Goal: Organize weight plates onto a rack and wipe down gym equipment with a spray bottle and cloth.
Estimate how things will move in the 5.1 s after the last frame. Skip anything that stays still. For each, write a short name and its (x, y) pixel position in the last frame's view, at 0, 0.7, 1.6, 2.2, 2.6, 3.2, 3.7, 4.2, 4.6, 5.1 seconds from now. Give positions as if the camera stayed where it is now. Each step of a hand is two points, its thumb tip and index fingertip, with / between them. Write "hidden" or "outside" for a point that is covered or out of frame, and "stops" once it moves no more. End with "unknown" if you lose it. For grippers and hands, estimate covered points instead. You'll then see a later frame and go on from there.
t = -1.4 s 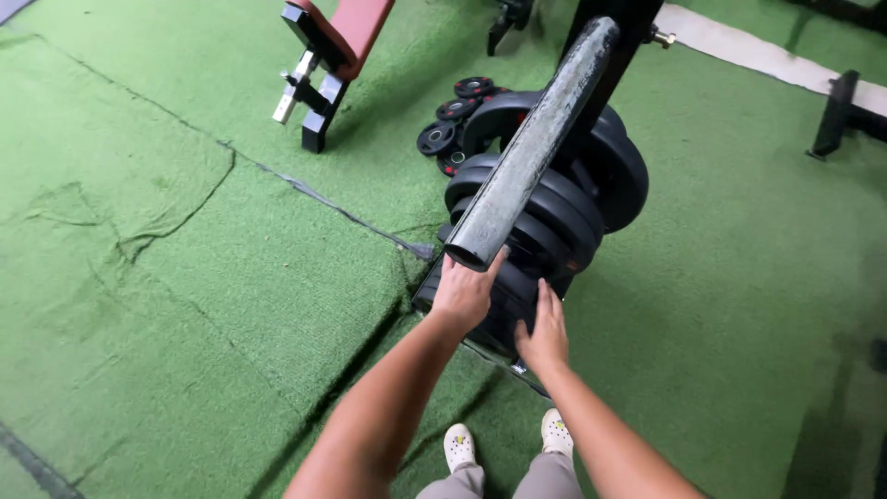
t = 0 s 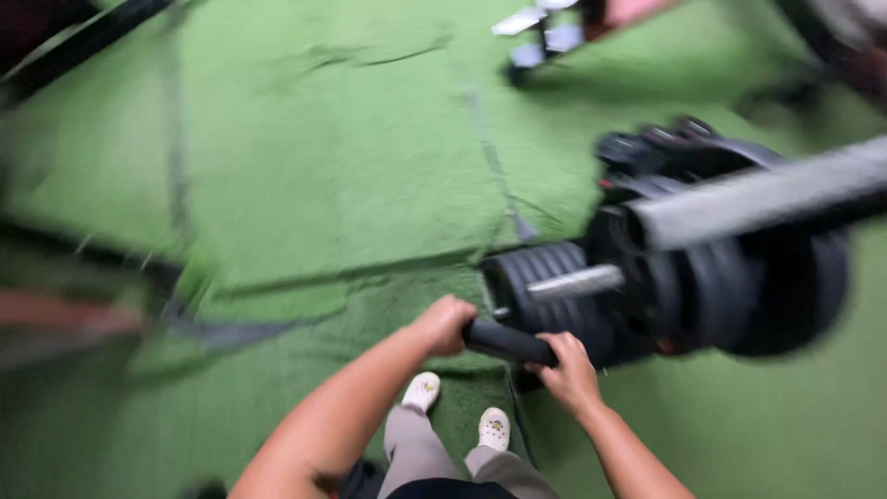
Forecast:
small black weight plate with red marks: (509, 342) (403, 486) (328, 465) (327, 433) (308, 435) stops
black weight plate with grip holes: (638, 273) (638, 273) (638, 273) (638, 273) (638, 273) (638, 273) (638, 273) (638, 273) (638, 273) (603, 296)
left hand: (461, 337)/(469, 329) (388, 493)/(375, 490) (301, 469)/(297, 494) (318, 440)/(302, 460) (318, 439)/(300, 456) (405, 399)/(384, 369) (568, 339)/(574, 296) (610, 273)/(641, 243) (598, 279)/(629, 248) (601, 262)/(625, 240)
right hand: (531, 366)/(540, 339) (417, 453)/(401, 434) (303, 484)/(293, 466) (306, 453)/(301, 444) (305, 450)/(307, 433) (396, 398)/(403, 363) (573, 334)/(602, 296) (596, 325)/(646, 288) (590, 323)/(649, 294) (601, 319)/(656, 317)

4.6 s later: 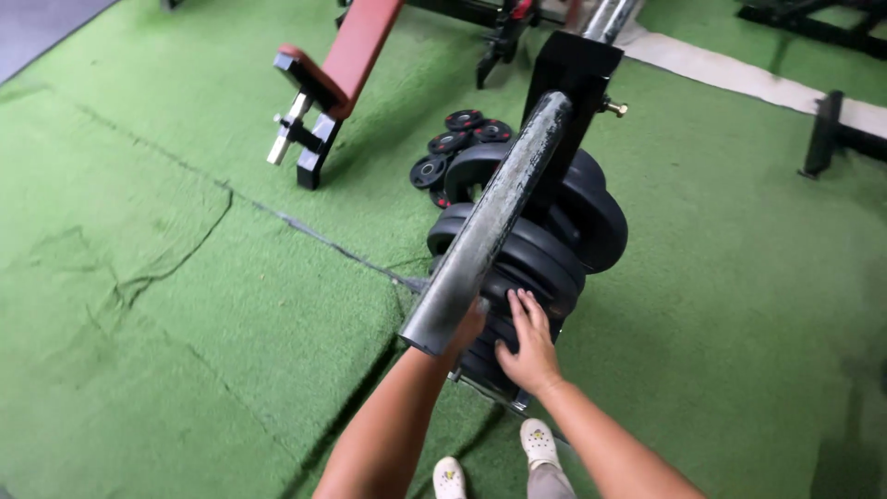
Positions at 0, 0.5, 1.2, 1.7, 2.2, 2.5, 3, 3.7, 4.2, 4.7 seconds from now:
black weight plate with grip holes: (496, 297) (495, 309) (445, 392) outside outside outside outside outside stops
left hand: (479, 301)/(477, 265) (472, 284)/(473, 256) (424, 411)/(429, 396) outside outside outside outside outside outside outside
right hand: (499, 343)/(513, 290) (506, 327)/(535, 294) (482, 421)/(481, 387) outside/(440, 493) outside outside outside outside outside outside

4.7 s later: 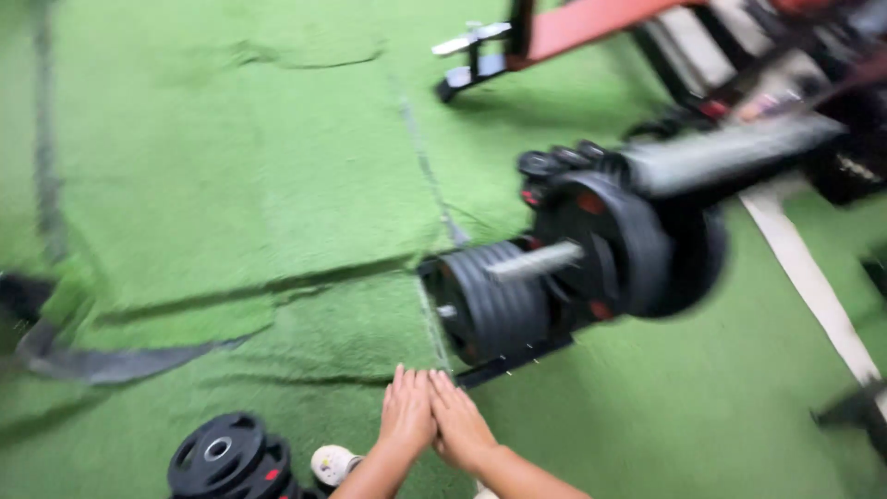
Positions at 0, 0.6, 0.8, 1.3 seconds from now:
left hand: (427, 402)/(422, 371) (719, 461)/(741, 421) (769, 487)/(797, 449) outside
right hand: (436, 426)/(426, 378) (722, 477)/(760, 438) (772, 493)/(813, 465) outside

